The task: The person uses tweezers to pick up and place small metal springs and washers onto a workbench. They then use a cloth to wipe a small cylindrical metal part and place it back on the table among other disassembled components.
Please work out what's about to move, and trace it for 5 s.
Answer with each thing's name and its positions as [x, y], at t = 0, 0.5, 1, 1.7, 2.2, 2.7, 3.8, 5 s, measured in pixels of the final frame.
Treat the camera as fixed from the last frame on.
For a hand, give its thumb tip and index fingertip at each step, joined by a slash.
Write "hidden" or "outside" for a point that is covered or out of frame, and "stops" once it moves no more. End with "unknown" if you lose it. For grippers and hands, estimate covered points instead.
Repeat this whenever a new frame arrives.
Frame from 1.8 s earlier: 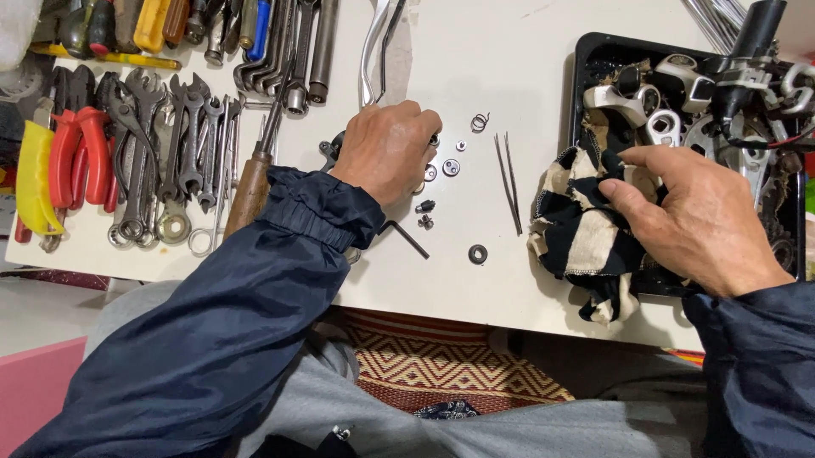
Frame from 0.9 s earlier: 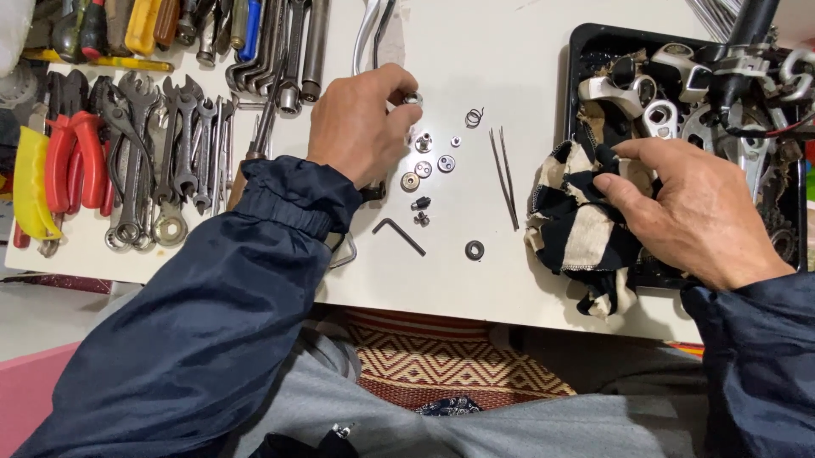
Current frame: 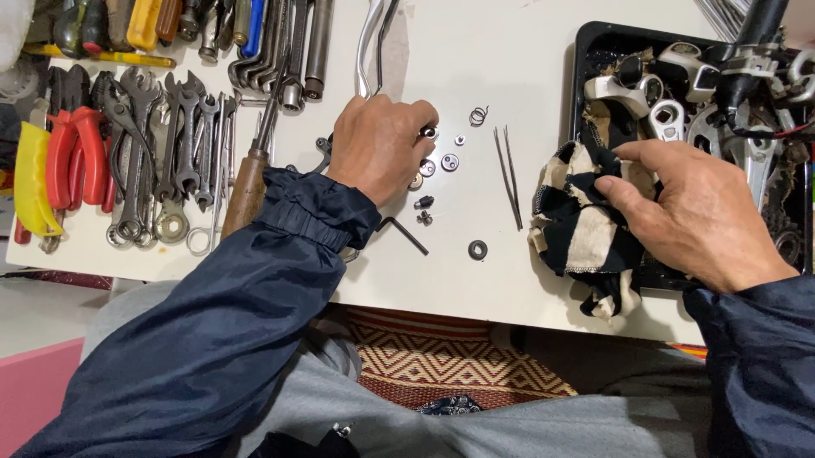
left hand: [426, 135]/[427, 126] [430, 140]/[424, 130] [429, 141]/[428, 130] [429, 140]/[427, 125] [425, 141]/[424, 136] [411, 139]/[425, 132] [421, 122]/[398, 141] [408, 138]/[408, 148]
right hand: [604, 185]/[622, 147] [601, 185]/[619, 148] [600, 184]/[618, 148] [545, 171]/[553, 143] [427, 137]/[455, 128] [423, 135]/[439, 127] [419, 143]/[434, 135] [422, 149]/[421, 127]

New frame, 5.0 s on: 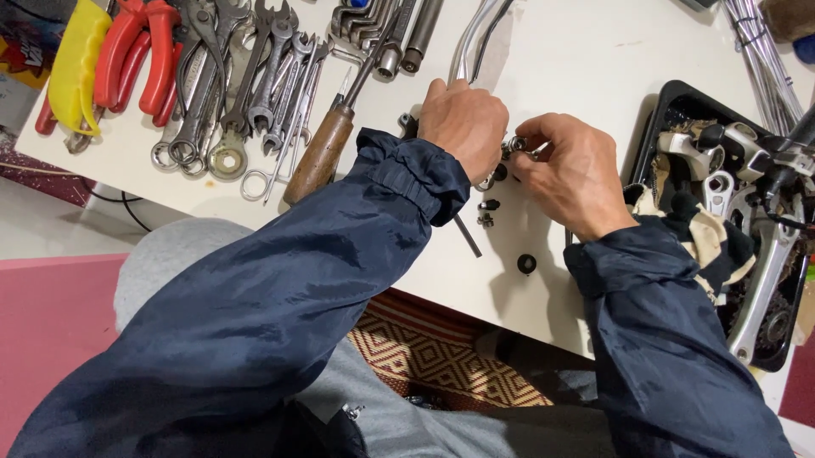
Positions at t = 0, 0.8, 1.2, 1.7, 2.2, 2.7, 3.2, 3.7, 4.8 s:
left hand: [489, 139]/[485, 149] [491, 144]/[489, 150] [492, 147]/[489, 153] [492, 144]/[491, 151] [496, 150]/[492, 150] [497, 145]/[490, 151] [502, 155]/[491, 150] [508, 162]/[492, 155] [484, 143]/[492, 152]

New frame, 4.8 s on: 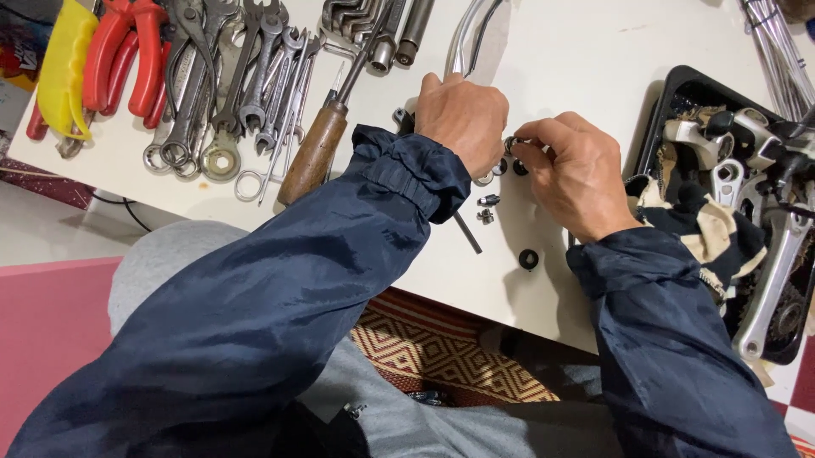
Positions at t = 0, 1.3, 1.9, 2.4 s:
left hand: [483, 137]/[491, 146] [518, 124]/[515, 133] [523, 143]/[517, 134] [521, 144]/[516, 140]
right hand: [522, 148]/[519, 136] [625, 245]/[631, 214] [594, 249]/[600, 234] [562, 221]/[566, 209]

